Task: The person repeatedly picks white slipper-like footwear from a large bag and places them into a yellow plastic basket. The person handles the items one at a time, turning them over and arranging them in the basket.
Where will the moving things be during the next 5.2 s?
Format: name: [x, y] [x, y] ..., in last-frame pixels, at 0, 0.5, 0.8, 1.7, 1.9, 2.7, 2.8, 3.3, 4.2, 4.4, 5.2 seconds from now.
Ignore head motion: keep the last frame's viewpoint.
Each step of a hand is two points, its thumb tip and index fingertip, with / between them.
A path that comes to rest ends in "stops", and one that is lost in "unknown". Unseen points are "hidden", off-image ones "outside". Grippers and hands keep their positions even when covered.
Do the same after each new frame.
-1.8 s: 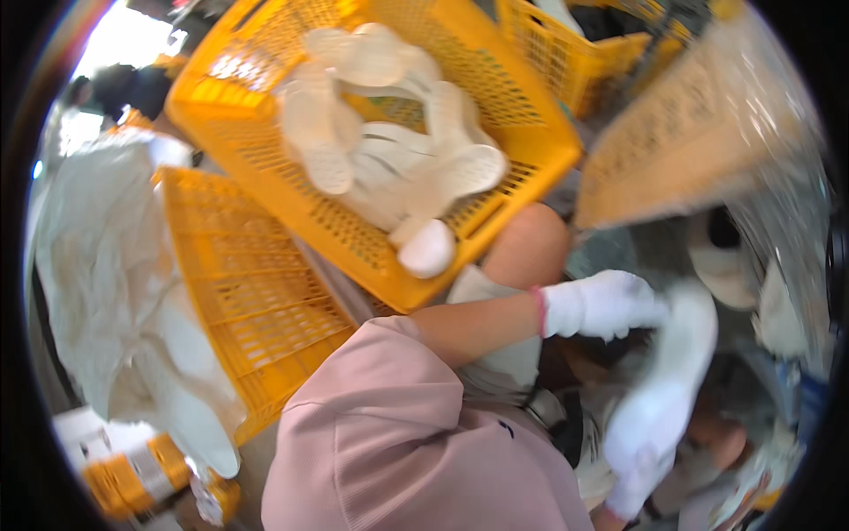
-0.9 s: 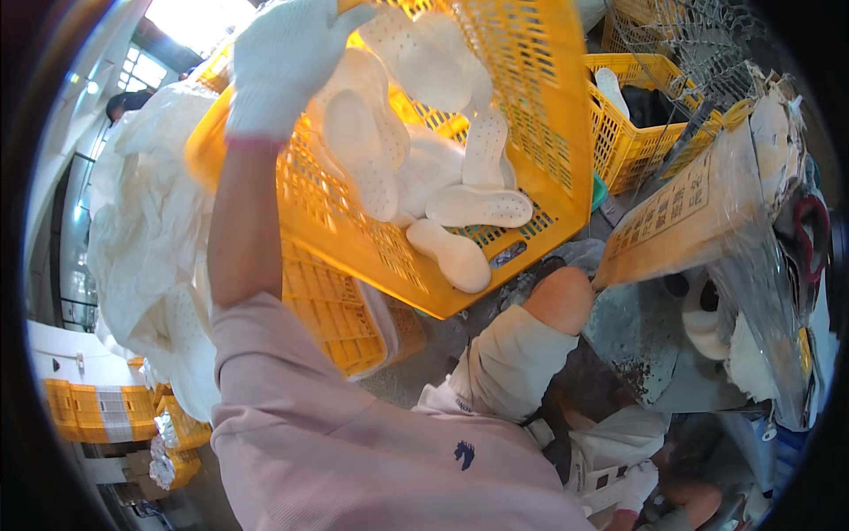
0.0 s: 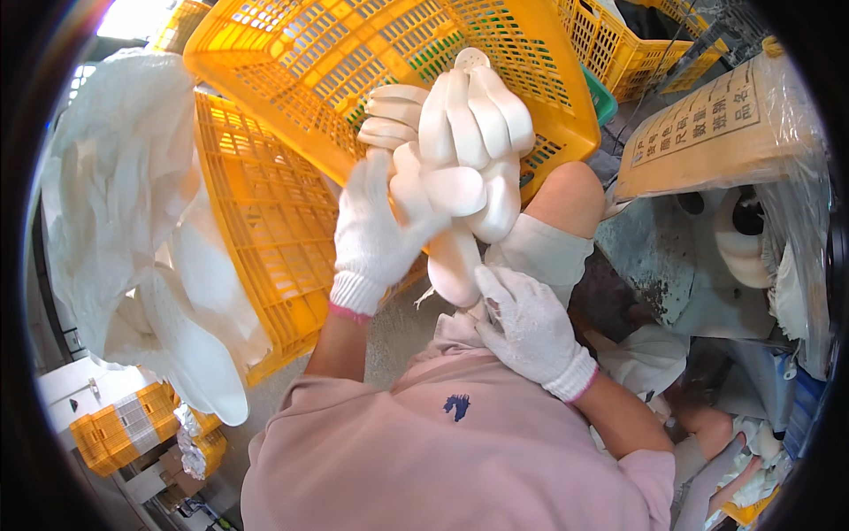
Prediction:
white shoe sole: [440, 191] [445, 188] [552, 251] [719, 304] [697, 273] [690, 268] [673, 295] [672, 299] [678, 296] [668, 302] [668, 297]
left hand: [432, 204]/[379, 155] [464, 199]/[467, 164] [613, 280]/[627, 250] [716, 254]/[716, 261] [677, 245]/[670, 218] [696, 262]/[693, 238] [694, 299]/[694, 279] [695, 238]/[708, 276] [703, 215]/[715, 253] [694, 221]/[698, 244] [674, 215]/[694, 268]
right hand: [487, 318]/[485, 270] [575, 340]/[583, 321] [598, 356]/[631, 323] [721, 340]/[734, 345] [726, 308]/[731, 313] [740, 300]/[735, 300] [738, 295]/[738, 293] [654, 325]/[682, 300] [689, 287]/[687, 263] [675, 300]/[686, 273] [647, 324]/[667, 324]

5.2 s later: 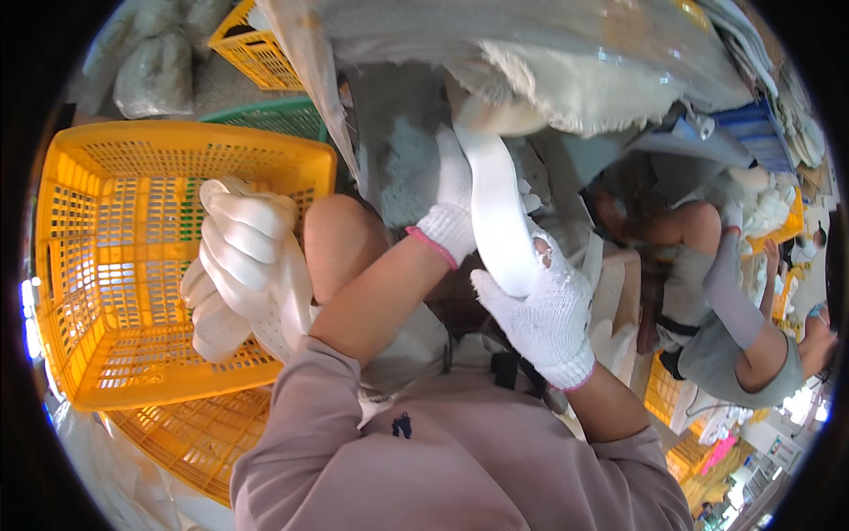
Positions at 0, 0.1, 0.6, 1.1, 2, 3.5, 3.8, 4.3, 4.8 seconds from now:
white shoe sole: [499, 210] [501, 182] [489, 156] [524, 234] hidden hidden hidden hidden hidden
white shoe sole: hidden hidden hidden hidden [188, 288] [549, 206] [590, 163] [500, 173] [526, 201]
left hand: [437, 133]/[503, 153] [437, 116]/[494, 126] [476, 134]/[492, 125] [469, 148]/[506, 149] [198, 284]/[194, 287] [554, 174]/[547, 157] [568, 120]/[558, 126] [497, 166]/[487, 154] [490, 136]/[533, 144]
right hand: [486, 272]/[508, 248] [481, 216]/[506, 193] [470, 184]/[499, 161] [529, 290]/[540, 241] [612, 318]/[620, 301] [575, 157]/[577, 151] [607, 203]/[630, 176] [575, 126]/[574, 128] [540, 254]/[534, 214]

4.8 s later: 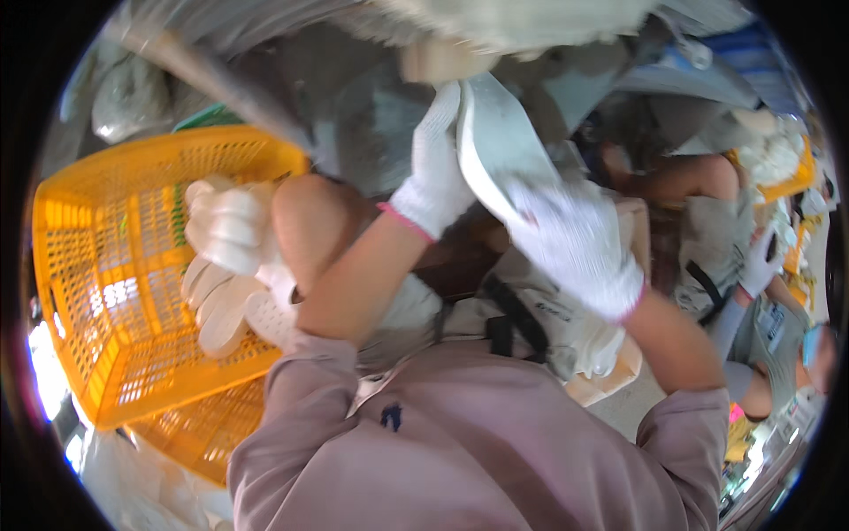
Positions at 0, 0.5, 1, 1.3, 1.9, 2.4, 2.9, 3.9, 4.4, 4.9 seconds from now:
white shoe sole: [501, 153] [469, 119] [474, 112] [504, 192] [471, 150] [457, 111] [487, 189] [496, 186] [626, 254] hidden
left hand: [453, 88]/[505, 91] [421, 74]/[462, 79] [475, 115]/[474, 98] [447, 83]/[486, 90] [436, 82]/[472, 85] [427, 94]/[441, 89] [418, 87]/[460, 90] [417, 105]/[465, 97] [485, 163]/[493, 151] [219, 224]/[224, 217]
right hand: [522, 210]/[508, 167] [461, 144]/[469, 126] [446, 120]/[469, 110] [444, 152]/[455, 131] [455, 205]/[468, 169] [420, 132]/[448, 114] [455, 179]/[455, 124] [509, 261]/[513, 228] [606, 299]/[615, 286] [624, 232]/[633, 210]

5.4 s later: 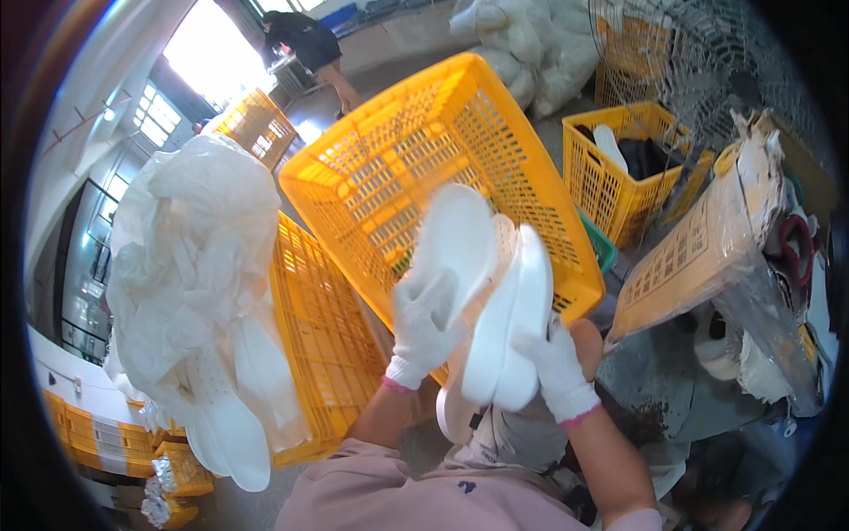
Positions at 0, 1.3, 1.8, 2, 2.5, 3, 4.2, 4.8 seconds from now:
white shoe sole: [511, 319] [683, 467] [717, 399] [687, 384] [711, 437] [703, 375] [684, 379] [687, 379]
left hand: [461, 316]/[433, 269] [691, 435]/[693, 420] [704, 355]/[707, 353] [664, 354]/[658, 333] [723, 409]/[719, 404] [678, 356]/[666, 341] [682, 357]/[687, 364] [679, 386]/[679, 375]
right hand: [512, 342]/[528, 302] [670, 524]/[682, 514] [714, 419]/[727, 418] [709, 408]/[726, 407] [711, 449]/[719, 440] [736, 396]/[734, 399] [681, 390]/[688, 391] [684, 376]/[689, 380]

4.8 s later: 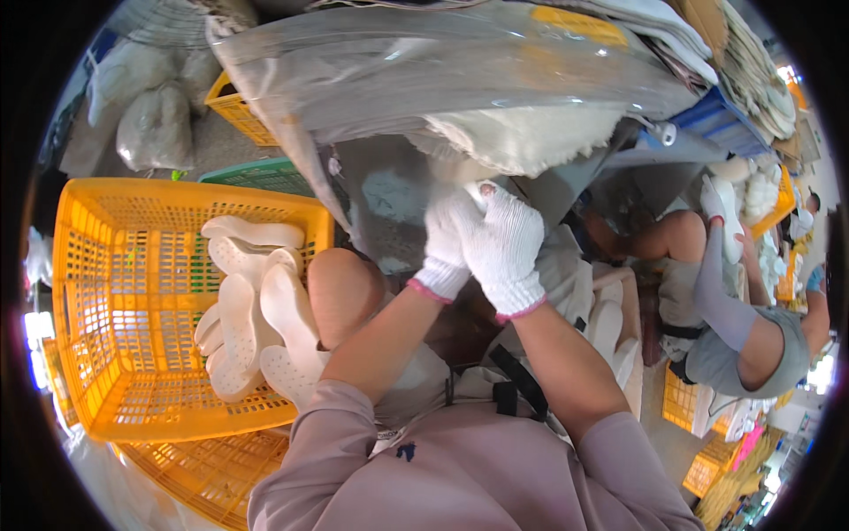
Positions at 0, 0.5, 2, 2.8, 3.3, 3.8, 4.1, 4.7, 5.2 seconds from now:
white shoe sole: [478, 196] [502, 279] [476, 216] [472, 226] [466, 221] [478, 267] [462, 251] [476, 258] [462, 207]
left hand: [482, 205]/[471, 195] [456, 164]/[498, 176] [444, 180]/[471, 175] [438, 201]/[440, 195] [423, 187]/[410, 171] [478, 225]/[478, 207] [496, 232]/[448, 202] [427, 173]/[482, 187] [424, 172]/[452, 157]
right hand: [460, 207]/[475, 200] [470, 271]/[473, 230] [471, 247]/[489, 223] [457, 241]/[477, 216] [468, 219]/[471, 200] [514, 237]/[491, 213] [501, 209]/[462, 193] [460, 279]/[459, 232] [467, 246]/[475, 239]

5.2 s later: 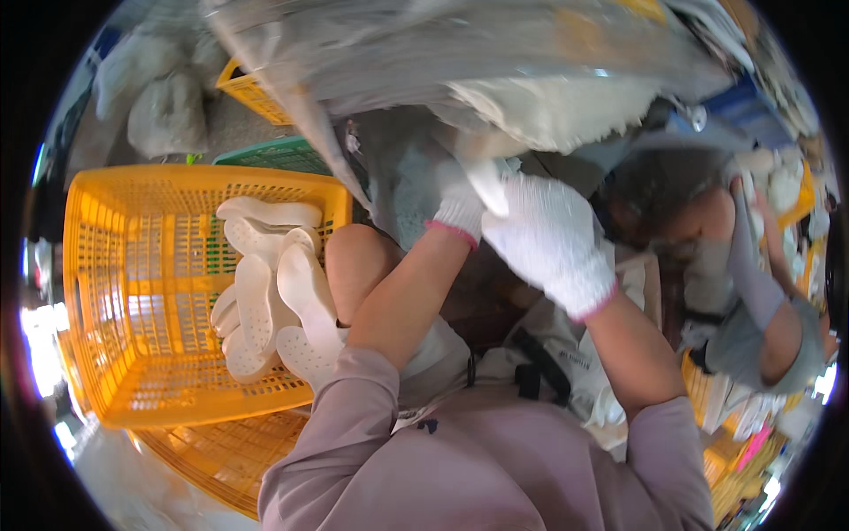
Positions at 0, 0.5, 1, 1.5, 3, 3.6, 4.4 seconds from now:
white shoe sole: [486, 183] [615, 350] [622, 354] hidden hidden hidden hidden
white shoe sole: [306, 292] hidden hidden hidden [520, 166] [604, 191] [567, 215]
left hand: [445, 147]/[474, 132] [506, 212]/[505, 208] [342, 298]/[319, 276] [296, 311]/[288, 313] [469, 153]/[457, 151] [565, 150]/[565, 155] [547, 155]/[543, 150]
right hand: [491, 223]/[500, 216] [611, 368]/[626, 367] [610, 356]/[639, 360] [588, 357]/[615, 342] [563, 179]/[581, 169] [613, 231]/[634, 192] [570, 198]/[575, 162]

